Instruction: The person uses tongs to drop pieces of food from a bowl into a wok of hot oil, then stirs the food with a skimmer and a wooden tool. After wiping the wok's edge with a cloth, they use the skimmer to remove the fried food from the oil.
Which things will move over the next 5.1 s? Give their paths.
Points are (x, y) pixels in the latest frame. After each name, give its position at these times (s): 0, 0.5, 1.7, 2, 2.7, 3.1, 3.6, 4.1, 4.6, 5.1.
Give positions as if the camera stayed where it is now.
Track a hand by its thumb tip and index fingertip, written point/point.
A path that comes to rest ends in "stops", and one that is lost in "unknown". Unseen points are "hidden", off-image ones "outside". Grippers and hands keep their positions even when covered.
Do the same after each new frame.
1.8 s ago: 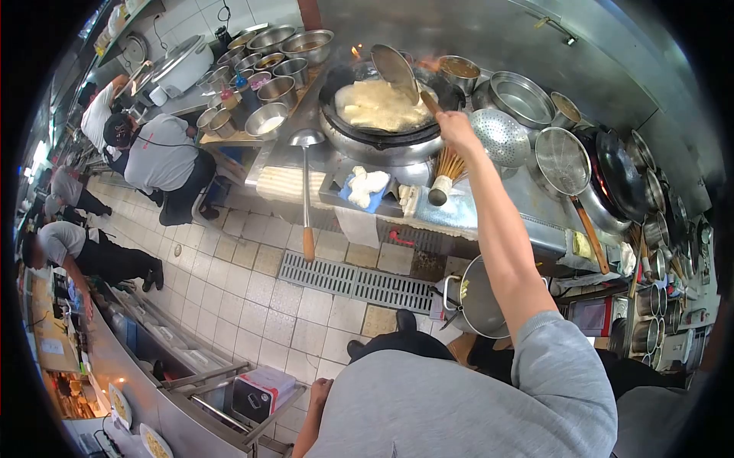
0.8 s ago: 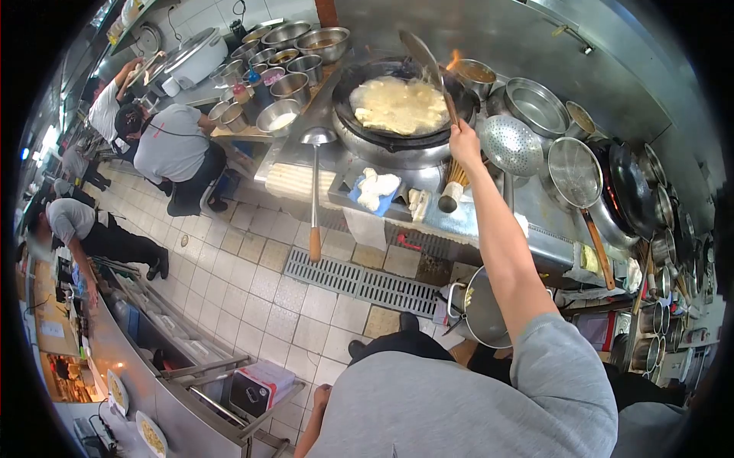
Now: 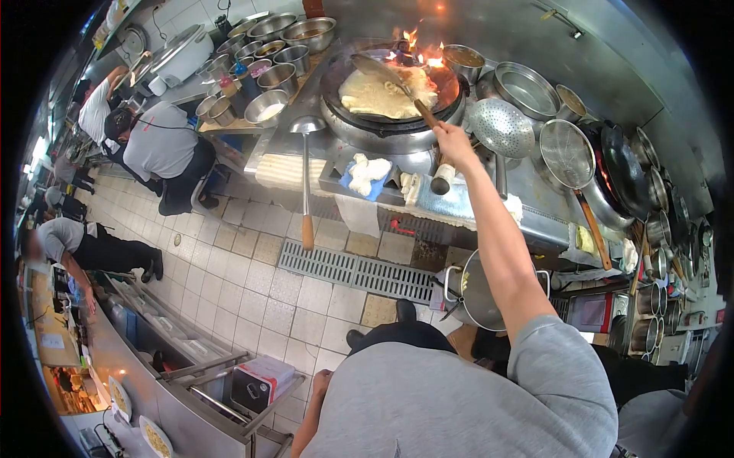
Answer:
wire mesh skimmer with wooden handle: (378, 71) (379, 63) (379, 67) (401, 56) (430, 72) (396, 62) (394, 42) (412, 71) (389, 54) (415, 30)
batch of battered food strips: (385, 93) (379, 94) (386, 90) (389, 88) (386, 85) (369, 80) (361, 83) (369, 85) (357, 77) (374, 80)
left hand: (335, 370)/(332, 373) (332, 370)/(329, 373) (331, 376)/(330, 379) (336, 378)/(333, 379) (340, 365)/(337, 367) (334, 359)/(333, 361) (306, 336)/(305, 340) (314, 336)/(312, 341) (316, 332)/(313, 335) (327, 317)/(324, 321)
right hand: (436, 126)/(438, 120) (440, 123)/(442, 115) (440, 137)/(439, 129) (450, 137)/(452, 129) (446, 118)/(441, 126) (447, 121)/(442, 128) (452, 119)/(445, 120) (429, 126)/(425, 133) (439, 113)/(434, 119) (469, 105)/(464, 100)

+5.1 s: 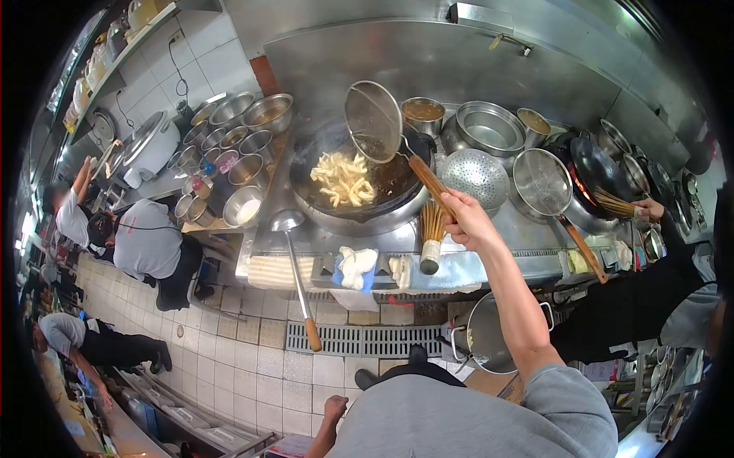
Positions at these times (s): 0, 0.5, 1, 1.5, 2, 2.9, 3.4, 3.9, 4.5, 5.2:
wire mesh skimmer with wooden handle: (374, 121) (420, 91) (320, 148) (313, 149) (327, 162) (404, 127) (372, 148) (338, 153) (347, 158) (527, 155)
batch of battered food strips: (343, 180) (351, 175) (348, 178) (347, 178) (359, 171) (359, 171) (343, 176) (339, 181) (348, 179) (348, 179)
left hand: (348, 400)/(346, 404) (350, 414)/(349, 417) (341, 408)/(338, 410) (346, 405)/(343, 407) (368, 383)/(365, 383) (424, 326)/(416, 305) (369, 398)/(360, 392) (346, 412)/(339, 409) (361, 378)/(361, 372) (496, 244)/(487, 234)
right hand: (443, 196)/(437, 187) (460, 163)/(460, 156) (391, 215)/(390, 205) (385, 220)/(387, 209) (398, 225)/(400, 213) (447, 201)/(447, 192) (413, 203)/(407, 209) (423, 219)/(416, 215) (436, 251)/(440, 232) (539, 268)/(547, 256)

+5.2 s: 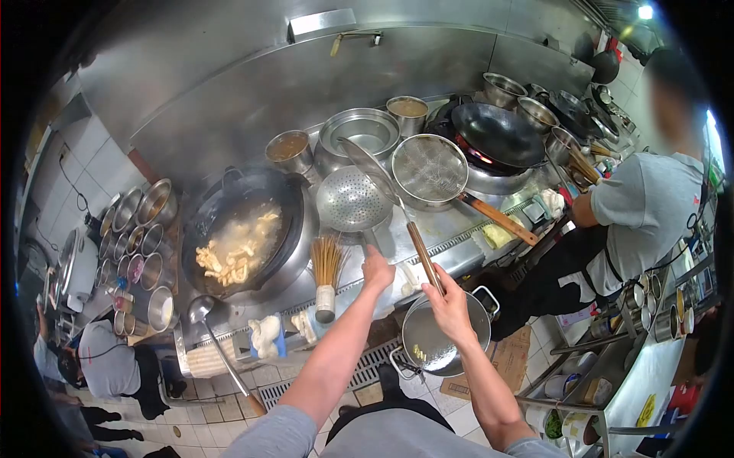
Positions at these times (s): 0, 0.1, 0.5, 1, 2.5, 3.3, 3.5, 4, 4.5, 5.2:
wire mesh skimmer with wooden handle: (368, 167) (386, 170) (406, 180) (354, 184) (175, 187) (183, 245) (168, 240) (160, 261) (177, 261) (159, 245)
perforated steel strainer scoop: (354, 200) (357, 197) (310, 153) (325, 185) (199, 247) (203, 275) (203, 274) (199, 279) (196, 276) (193, 270)
batch of battered food strips: (237, 248) (237, 248) (237, 248) (237, 248) (225, 216) (220, 240) (226, 241) (225, 244) (218, 245) (221, 240)
left hand: (388, 263)/(375, 257) (384, 255)/(378, 253) (315, 243)/(310, 237) (322, 275)/(316, 265) (203, 288)/(213, 282) (231, 313)/(236, 310) (234, 315)/(238, 313) (223, 314)/(225, 316) (220, 310)/(218, 316) (213, 311)/(219, 308)
right hand: (426, 286)/(436, 266) (433, 291)/(445, 268) (439, 319)/(451, 291) (391, 315)/(404, 288) (257, 304)/(259, 274) (301, 328)/(294, 308) (301, 335)/(296, 315) (288, 342)/(284, 320) (279, 334)/(275, 315) (273, 330)/(272, 308)

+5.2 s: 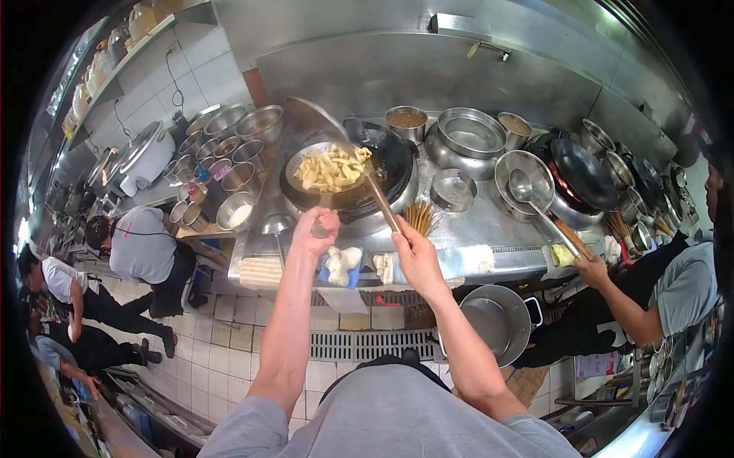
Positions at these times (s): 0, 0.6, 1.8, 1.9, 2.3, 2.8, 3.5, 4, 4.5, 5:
wire mesh skimmer with wooden handle: (321, 126) (378, 93) (330, 141) (339, 131) (408, 131) (502, 140) (343, 142) (327, 131) (321, 170) (348, 145)
perforated steel strainer scoop: (325, 167) (310, 129) (323, 168) (324, 159) (302, 122) (447, 170) (453, 178) stops
batch of battered food strips: (330, 168) (311, 127) (327, 173) (332, 170) (348, 173) (348, 173) (337, 175) stops
left hand: (326, 209)/(331, 210) (321, 208)/(322, 201) (330, 206)/(328, 208) (327, 203)/(326, 205) (324, 203)/(320, 205) (458, 212)/(456, 213) (400, 367)/(390, 356) (358, 451)/(353, 453) (344, 434)/(341, 433) (350, 448)/(349, 447)
right hand: (395, 235)/(397, 219) (418, 229)/(418, 214) (388, 239)/(389, 227) (394, 238)/(395, 226) (444, 250)/(448, 239) (515, 256)/(525, 242) (411, 197)/(407, 189) (386, 191)/(386, 186) (393, 205)/(391, 201) (406, 192)/(407, 179)

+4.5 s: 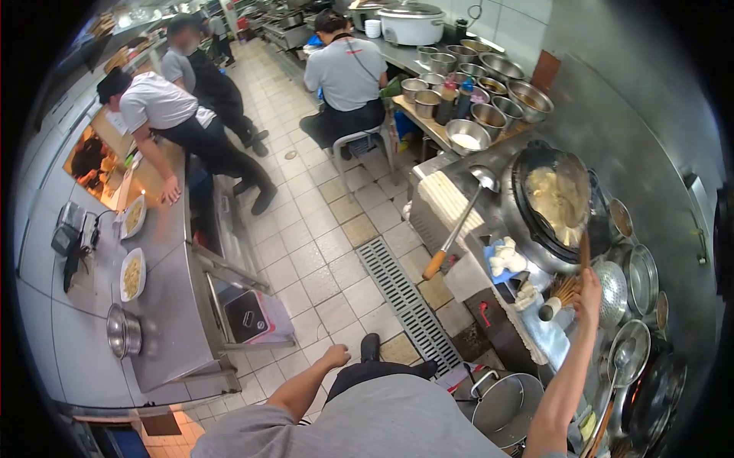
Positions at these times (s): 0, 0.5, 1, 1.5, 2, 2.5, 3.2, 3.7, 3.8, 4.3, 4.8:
wire mesh skimmer with wooden handle: (572, 192) (600, 199) (601, 195) (586, 190) (626, 205) (600, 211) (624, 211) (614, 212) (608, 206) (620, 206) (645, 216)
batch of battered food strips: (554, 203) (554, 203) (560, 207) (572, 211) (582, 212) (569, 197) stops
left hand: (348, 357)/(344, 353) (336, 369)/(335, 368) (349, 349)/(348, 343) (344, 360)/(344, 354) (349, 353)/(349, 346) (346, 362)/(345, 354) (337, 339)/(338, 335) (354, 339)/(354, 335) (358, 341)/(358, 335) (364, 320)/(364, 315) (366, 310)/(365, 306)
right hand: (586, 271)/(584, 265) (596, 273)/(603, 266) (601, 259)/(596, 257) (585, 267)/(581, 263) (611, 284)/(611, 280) (587, 263)/(582, 264) (611, 291)/(607, 290) (600, 265)/(597, 272) (597, 261)/(594, 266) (608, 266)/(604, 272) (623, 277)/(633, 272)

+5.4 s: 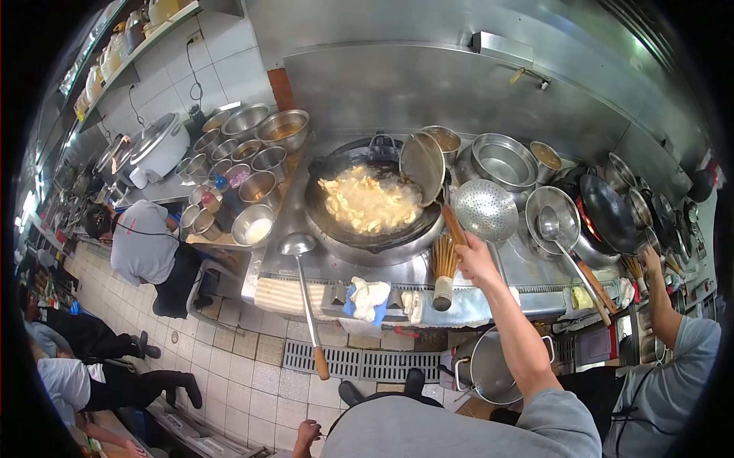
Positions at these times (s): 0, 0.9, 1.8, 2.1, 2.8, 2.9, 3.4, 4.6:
wire mesh skimmer with wooden handle: (422, 168) (355, 164) (333, 169) (343, 198) (384, 175) (404, 168) (393, 188) (376, 196)
batch of battered food strips: (369, 200) (352, 207) (350, 211) (344, 220) (354, 205) (354, 205) (338, 204) (348, 200)
left hand: (320, 427)/(317, 422) (323, 434)/(323, 436) (310, 418)/(309, 412) (311, 423)/(311, 419) (312, 405)/(312, 399) (315, 410)/(314, 405) (313, 420)/(313, 415) (334, 431)/(332, 423)
right hand: (460, 247)/(459, 232) (455, 244)/(447, 224) (403, 239)/(401, 215) (448, 262)/(435, 236) (475, 286)/(475, 257) (465, 272)/(468, 245) (407, 268)/(409, 259) (438, 242)/(439, 249)

